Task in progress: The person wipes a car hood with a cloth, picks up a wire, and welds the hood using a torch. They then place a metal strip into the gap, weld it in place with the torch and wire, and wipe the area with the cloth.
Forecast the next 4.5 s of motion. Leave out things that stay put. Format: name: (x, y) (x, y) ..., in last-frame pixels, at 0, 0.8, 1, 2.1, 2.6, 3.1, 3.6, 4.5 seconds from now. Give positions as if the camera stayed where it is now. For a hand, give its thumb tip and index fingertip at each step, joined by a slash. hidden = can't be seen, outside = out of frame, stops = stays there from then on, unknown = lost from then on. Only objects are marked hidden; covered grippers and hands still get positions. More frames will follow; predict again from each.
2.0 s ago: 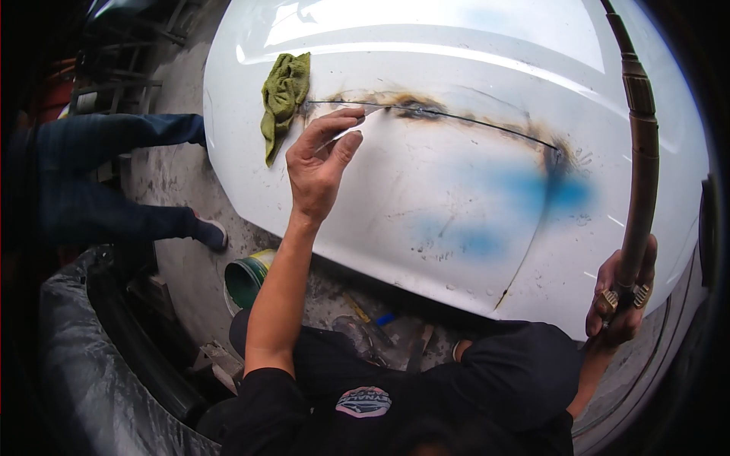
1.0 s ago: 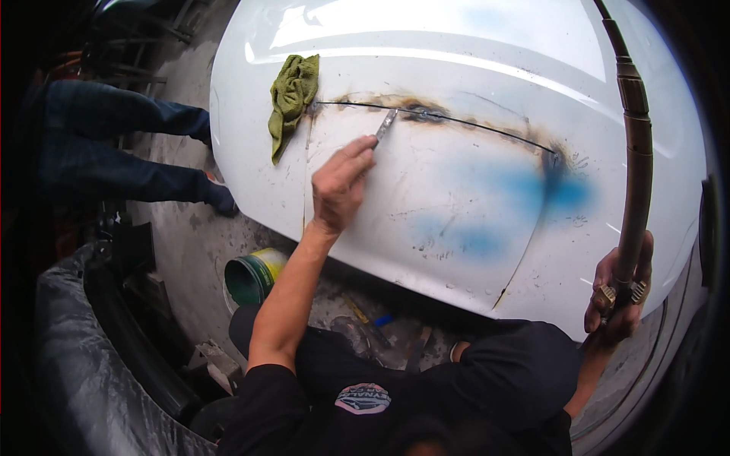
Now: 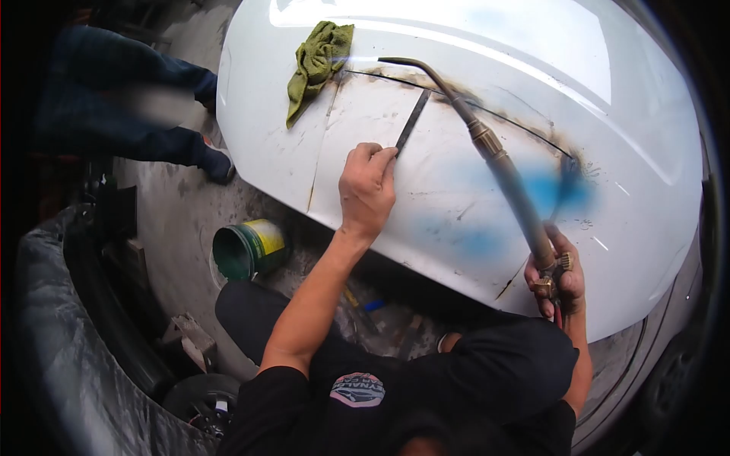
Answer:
brass welding torch: (500, 165) (474, 183) (472, 190) (458, 204) stops
green cloth: (318, 60) (318, 60) (318, 60) (322, 61) (466, 79) (401, 63) (340, 56) (355, 2)
left hand: (389, 163)/(393, 151) (393, 180)/(395, 166) (393, 185)/(395, 171) (323, 58)/(324, 28) (452, 82)/(453, 83) (390, 65)/(394, 69) (321, 52)/(323, 54) outside
right hand: (567, 277)/(540, 217) (560, 262)/(519, 229) (561, 262)/(519, 236) (555, 258)/(502, 256) stops

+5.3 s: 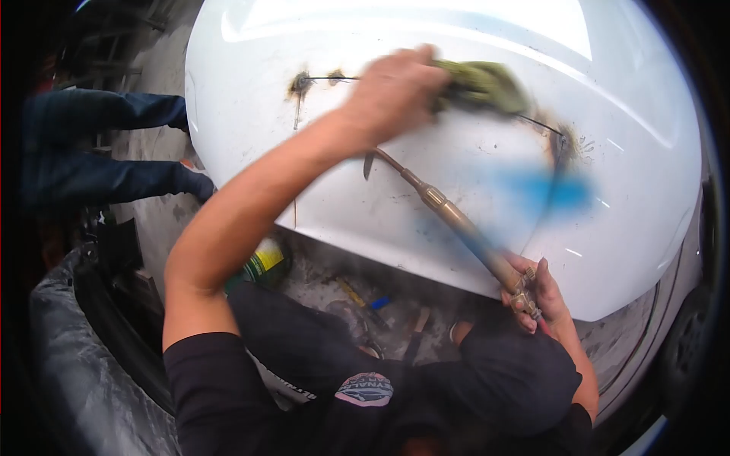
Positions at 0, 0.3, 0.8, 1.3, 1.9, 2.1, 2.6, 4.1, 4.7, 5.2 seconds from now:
brass welding torch: (443, 206) (443, 207) (443, 207) (443, 208) (442, 209) (442, 208) (442, 209) (443, 209) (441, 207) (477, 246)
green cloth: (473, 87) (236, 48) (218, 33) (356, 49) (223, 74) (190, 74) (242, 66) (259, 32) (515, 99) (227, 71)
left hand: (421, 92)/(428, 89) (223, 46)/(232, 30) (179, 34)/(184, 15) (348, 71)/(366, 70) (204, 69)/(219, 50) (168, 73)/(180, 48) (223, 63)/(235, 43) (239, 28)/(240, 7) (464, 105)/(477, 99) (207, 66)/(213, 48)

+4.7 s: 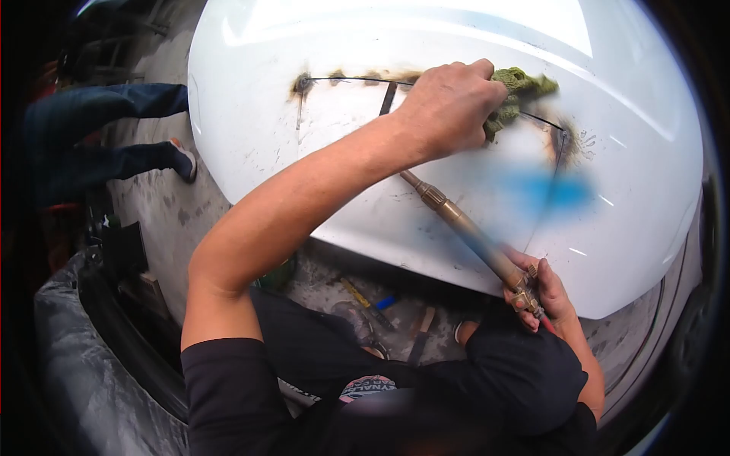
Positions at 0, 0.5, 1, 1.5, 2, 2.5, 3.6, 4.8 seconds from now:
brass welding torch: (443, 205) (479, 244) (479, 244) (442, 205) (442, 203) (432, 217) (634, 196) (595, 150)
green cloth: (513, 93) (225, 73) (308, 56) (388, 54) (272, 67) (267, 71) stops
flat metal strip: (388, 101) (388, 101) (388, 101) (388, 101) (388, 101) (378, 126) (383, 104) (388, 106)
left hand: (463, 102)/(476, 95) (207, 69)/(213, 51) (300, 50)/(306, 32) (347, 66)/(366, 58) (262, 60)/(262, 48) (383, 120)/(367, 114) (375, 130)/(363, 131) (372, 140)/(368, 135)
right hand: (547, 253)/(498, 251) (548, 253)/(498, 252) (548, 252)/(498, 251) (549, 255)/(498, 250) (548, 255)/(498, 249) (547, 259)/(493, 256) (648, 332)/(637, 263) (634, 287)/(609, 218)

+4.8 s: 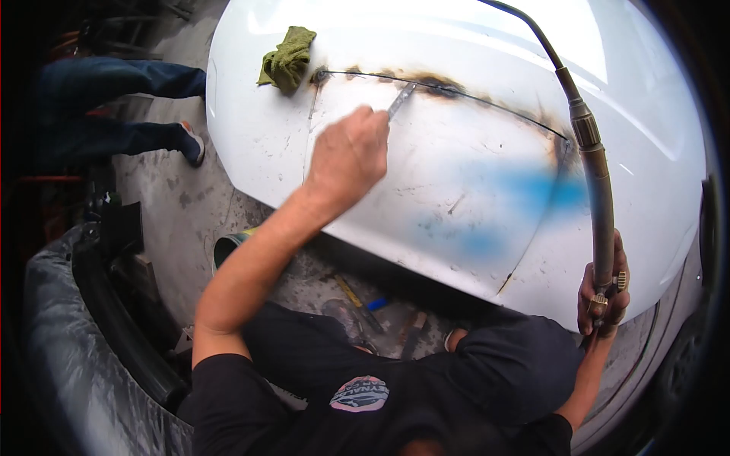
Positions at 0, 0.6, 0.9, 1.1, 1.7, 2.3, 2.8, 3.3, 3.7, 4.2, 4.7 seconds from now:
brass welding torch: (593, 157) (570, 141) (543, 156) (497, 182) (506, 180) (486, 189) (483, 185) (556, 151) (521, 158) (501, 153) (501, 148)
flat metal strip: (399, 103) (402, 116) (407, 119) (406, 119) (404, 129) stops
coiled welding wire: hidden hidden hidden hidden hidden (332, 272) (369, 236) (379, 231) (370, 232) (365, 223) (361, 221)
left hand: (381, 131)/(377, 127) (400, 137)/(395, 127) (406, 150)/(399, 131) (403, 152)/(399, 137) (315, 264)/(311, 261) (295, 266)/(297, 263) (351, 159)/(374, 163) (369, 149)/(380, 177) (355, 135)/(373, 164) (342, 130)/(359, 159) (338, 132)/(366, 141)
right hand: (629, 289)/(606, 226) (611, 275)/(587, 209) (599, 271)/(565, 217) (577, 259)/(537, 228) (580, 261)/(546, 232) (576, 256)/(533, 235) (579, 258)/(531, 235) (609, 267)/(575, 219) (581, 269)/(560, 219) (559, 264)/(547, 210) (579, 243)/(547, 208)

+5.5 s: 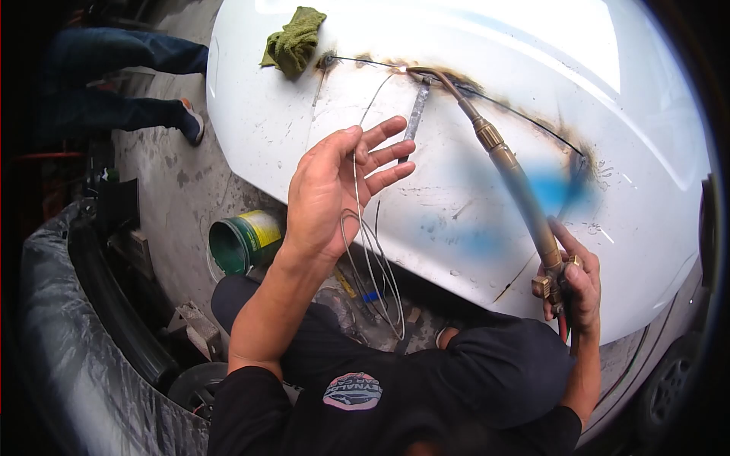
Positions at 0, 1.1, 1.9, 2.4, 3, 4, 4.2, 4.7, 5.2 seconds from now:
left hand: (347, 128)/(377, 136) (348, 131)/(383, 136) (349, 132)/(385, 134) (349, 131)/(385, 133) (349, 131)/(367, 157) (349, 129)/(368, 157) unknown

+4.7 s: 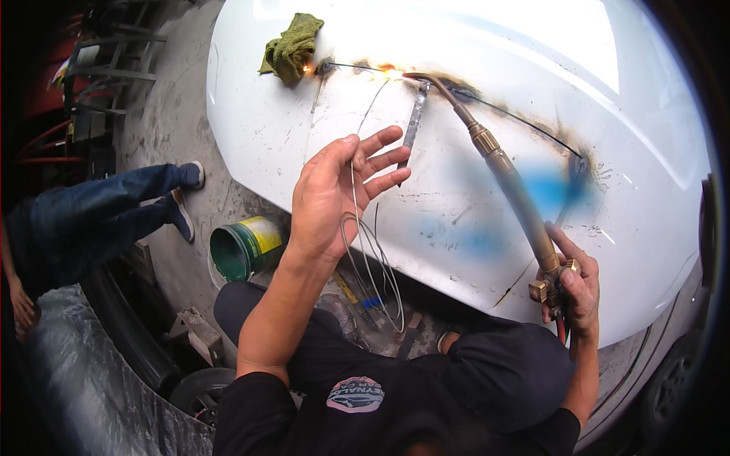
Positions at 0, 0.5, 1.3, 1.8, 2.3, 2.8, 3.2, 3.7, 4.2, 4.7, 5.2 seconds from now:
brass welding torch: (497, 162) (497, 161) (496, 161) (495, 160) (537, 151) (572, 141) (597, 144) (596, 142) (520, 159) (471, 203) (479, 206)
flat metal strip: (414, 122) (414, 122) (414, 122) (414, 122) (414, 122) (414, 122) (405, 137) (405, 134) (398, 147) (393, 167) hidden
coiled welding wire: (360, 227) (360, 226) (361, 226) (360, 224) (364, 226) (394, 219) (401, 249) (398, 237) (413, 178) (411, 210) (355, 280)

